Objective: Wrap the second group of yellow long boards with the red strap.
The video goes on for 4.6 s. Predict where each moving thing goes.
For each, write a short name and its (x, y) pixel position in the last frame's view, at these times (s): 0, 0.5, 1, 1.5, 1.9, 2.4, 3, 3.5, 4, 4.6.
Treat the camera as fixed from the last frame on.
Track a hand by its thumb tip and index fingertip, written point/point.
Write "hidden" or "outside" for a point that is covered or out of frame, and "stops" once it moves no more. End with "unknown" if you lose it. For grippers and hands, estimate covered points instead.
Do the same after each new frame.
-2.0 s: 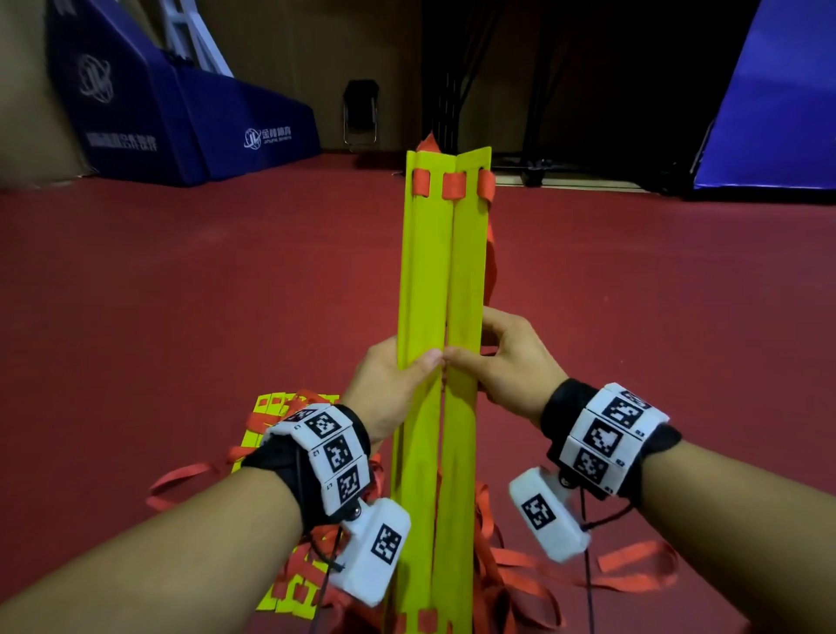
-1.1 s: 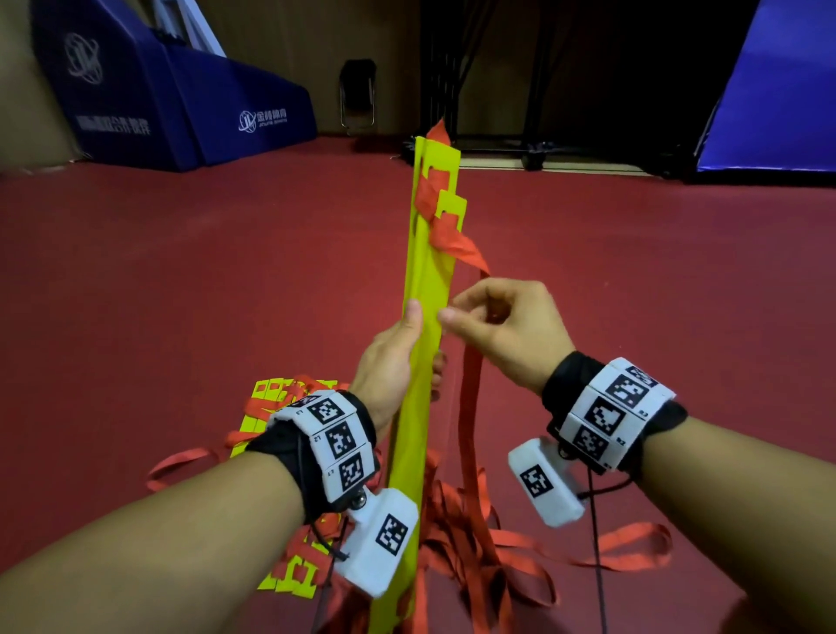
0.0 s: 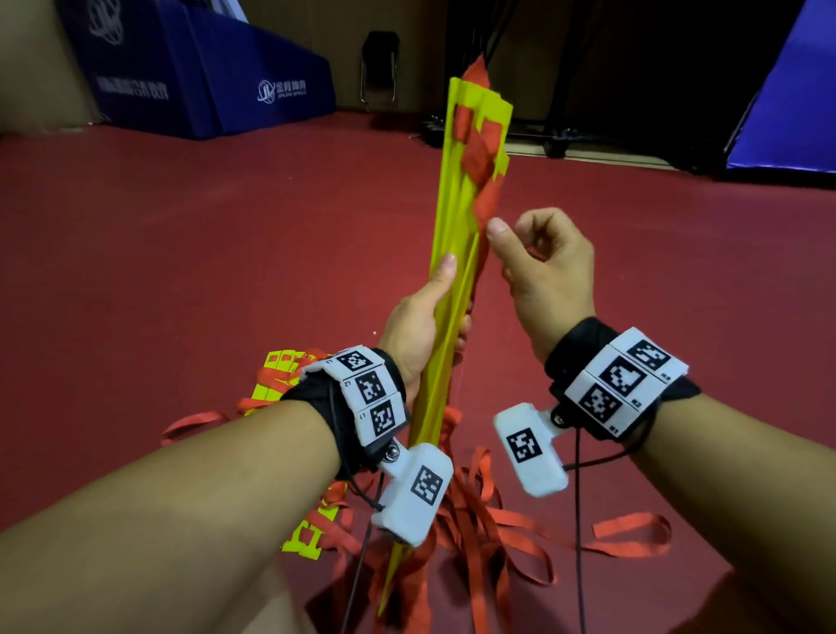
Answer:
bundle of yellow long boards: (441, 340) (456, 331) (463, 369) (418, 368) (417, 374) (412, 374) (403, 349) (416, 351) (420, 340) (441, 324)
long red strap: (470, 497) (481, 377) (502, 371) (513, 369) (493, 377) (491, 377) (473, 416) (488, 415) (440, 343) (521, 395)
left hand: (452, 254)/(473, 307) (443, 253)/(491, 317) (463, 266)/(498, 280) (451, 312)/(447, 304) (452, 298)/(447, 293) (437, 249)/(429, 279) (405, 242)/(402, 275) (432, 254)/(427, 273) (446, 251)/(424, 279) (476, 288)/(461, 316)
right hand: (490, 219)/(511, 241) (467, 225)/(468, 227) (458, 238)/(456, 250) (449, 239)/(458, 257) (456, 255)/(468, 300) (434, 295)/(446, 322) (404, 335)/(415, 369) (410, 328)/(420, 361) (404, 389)/(431, 389) (432, 347)/(446, 355)

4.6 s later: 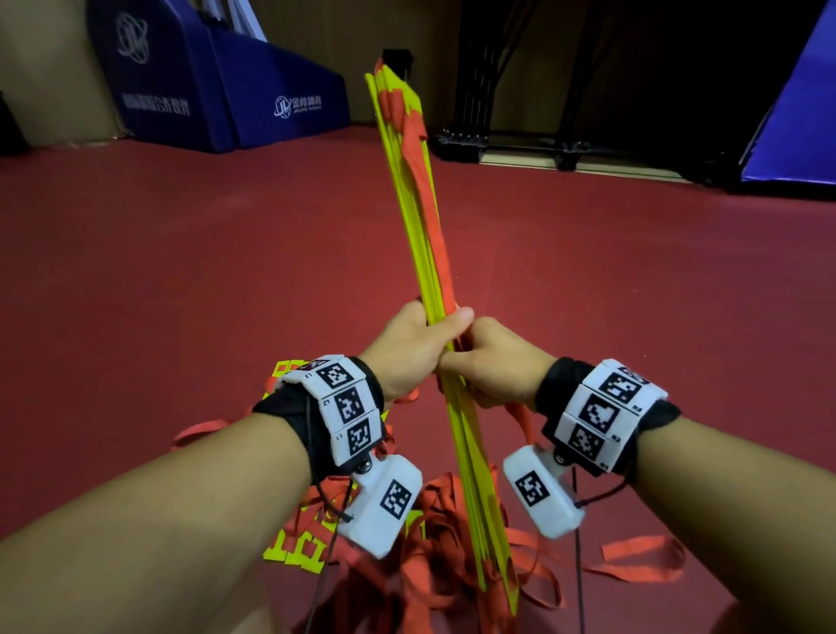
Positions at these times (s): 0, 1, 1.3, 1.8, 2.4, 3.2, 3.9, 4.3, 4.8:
bundle of yellow long boards: (444, 340) (395, 318) (370, 294) (365, 294) (342, 268) (293, 263) (362, 319) (427, 394) (405, 441)
long red strap: (520, 416) (428, 340) (429, 332) (432, 336) (511, 441) (502, 403) (513, 397) (519, 421) (504, 422)
left hand: (479, 305)/(465, 332) (432, 309)/(423, 305) (401, 290)/(393, 283) (422, 297)/(408, 291) (438, 303)/(448, 309) (405, 286)/(410, 285) (439, 299)/(450, 348) (473, 333)/(466, 318) (478, 388)/(472, 322)
right hand: (435, 363)/(449, 371) (435, 345)/(463, 381) (447, 338)/(476, 384) (448, 346)/(496, 388) (459, 321)/(491, 363) (473, 301)/(518, 320) (485, 282)/(504, 307) (452, 335)/(485, 346) (442, 345)/(463, 336)

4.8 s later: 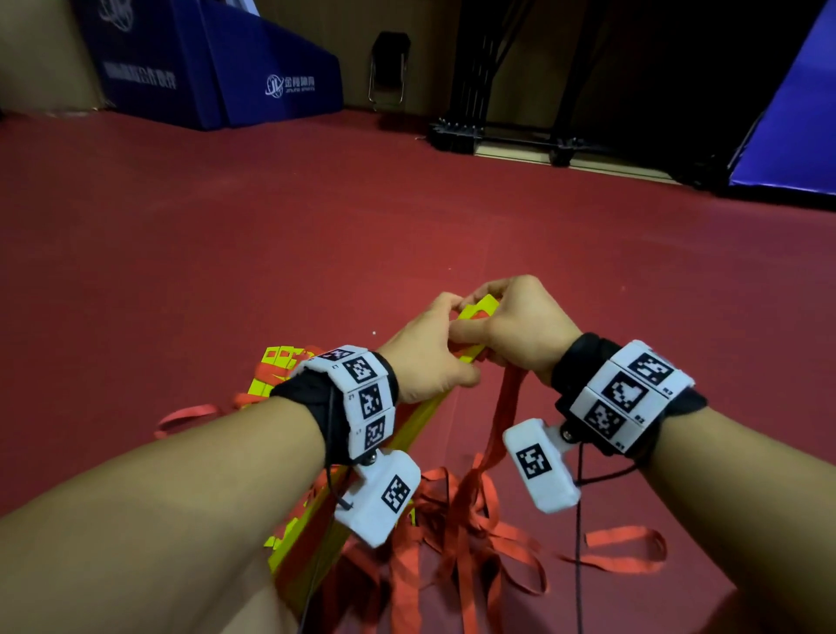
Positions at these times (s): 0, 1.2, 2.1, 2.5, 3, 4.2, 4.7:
bundle of yellow long boards: (405, 429) (406, 422) (432, 429) (445, 428) (435, 411) (422, 414) (430, 414)
long red strap: (504, 412) (495, 391) (490, 385) (510, 390) (503, 406) (474, 388) (483, 382)
left hand: (480, 378)/(475, 312) (470, 336)/(458, 315) (486, 364)/(468, 311) (488, 359)/(483, 328) (476, 341)/(477, 308) (474, 322)/(430, 273) (470, 327)/(442, 289)
right hand: (445, 333)/(465, 326) (466, 280)/(475, 305) (490, 300)/(467, 304) (467, 265)/(437, 237) (455, 279)/(441, 269) (451, 296)/(467, 312) (464, 287)/(479, 319)

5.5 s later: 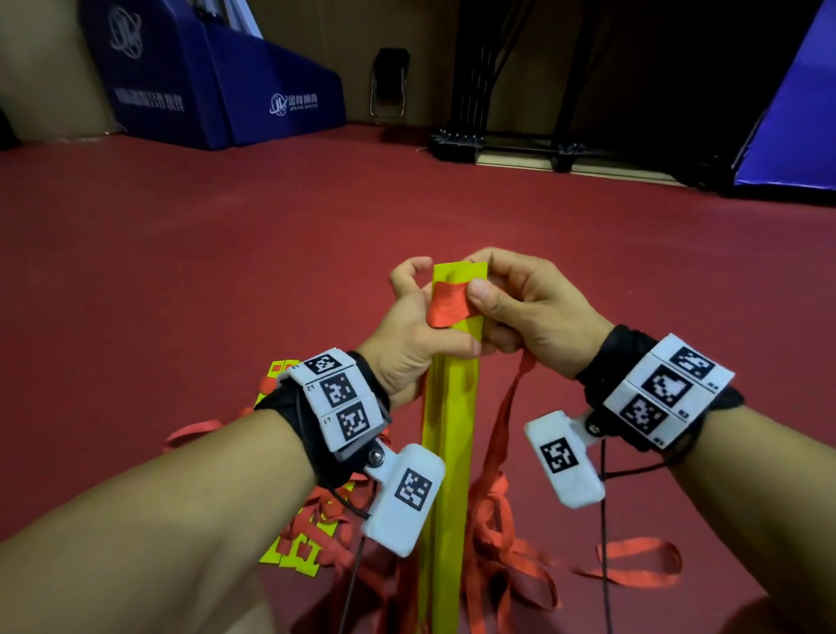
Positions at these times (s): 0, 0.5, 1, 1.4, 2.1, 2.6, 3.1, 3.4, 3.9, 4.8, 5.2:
bundle of yellow long boards: (451, 438) (454, 432) (451, 421) (457, 418) (465, 424) (437, 397) (434, 422) (430, 415) (430, 421) (426, 422) (422, 424)
long red strap: (500, 425) (500, 418) (504, 414) (512, 412) (513, 406) (497, 411) (479, 372) (505, 403) (473, 370) (466, 377) (481, 396)
left hand: (477, 355)/(447, 274) (485, 320)/(465, 296) (477, 309)/(451, 302) (447, 301)/(441, 288) (462, 313)/(469, 294) (457, 307)/(449, 286) (448, 304)/(444, 291) (448, 303)/(446, 287) (440, 315)/(454, 283) (431, 320)/(438, 290) (435, 314)/(439, 292)
right hand: (464, 280)/(457, 285) (461, 266)/(455, 274) (471, 262)/(470, 269) (486, 255)/(490, 267) (492, 250)/(491, 263) (479, 272)/(487, 272) (472, 299)/(478, 326) (478, 286)/(479, 283) (472, 298)/(477, 308) (437, 323)/(457, 323) (460, 307)/(472, 325)

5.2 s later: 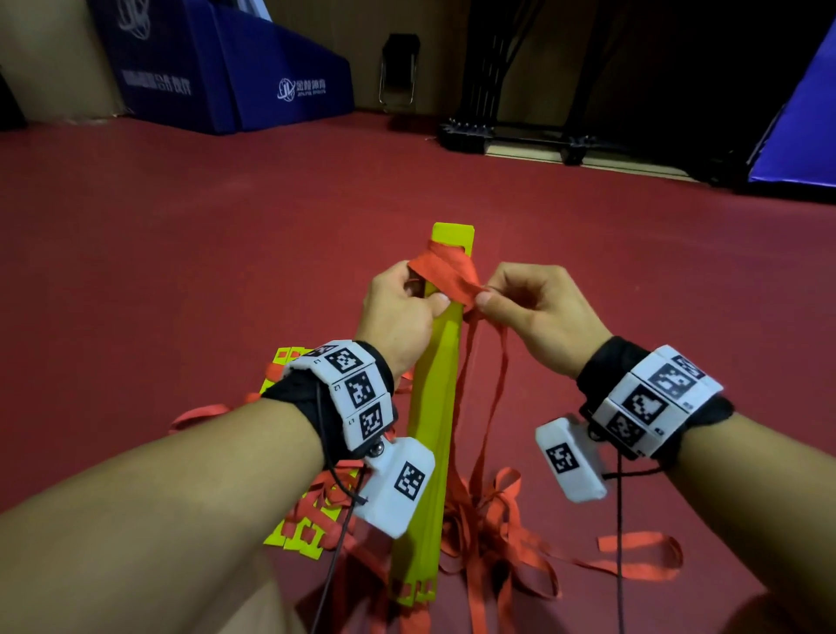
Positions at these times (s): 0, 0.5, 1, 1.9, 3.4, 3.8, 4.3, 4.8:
bundle of yellow long boards: (432, 412) (427, 413) (438, 413) (435, 416) (462, 404) (473, 403) (473, 398) (461, 384)
long red strap: (494, 386) (494, 387) (484, 387) (506, 422) (516, 392) (512, 390) (515, 384) (518, 391)
left hand: (448, 301)/(452, 280) (449, 294)/(449, 282) (448, 299)/(437, 262) (442, 280)/(460, 292) (471, 292)/(495, 280) (471, 278)/(476, 269) (471, 259)/(503, 315) (441, 248)/(507, 308)
right hand: (475, 295)/(486, 313) (485, 282)/(502, 318) (472, 293)/(481, 294) (458, 292)/(460, 287) (506, 267)/(512, 292) (498, 258)/(484, 258) (506, 241)/(490, 233) (490, 247)/(482, 259)

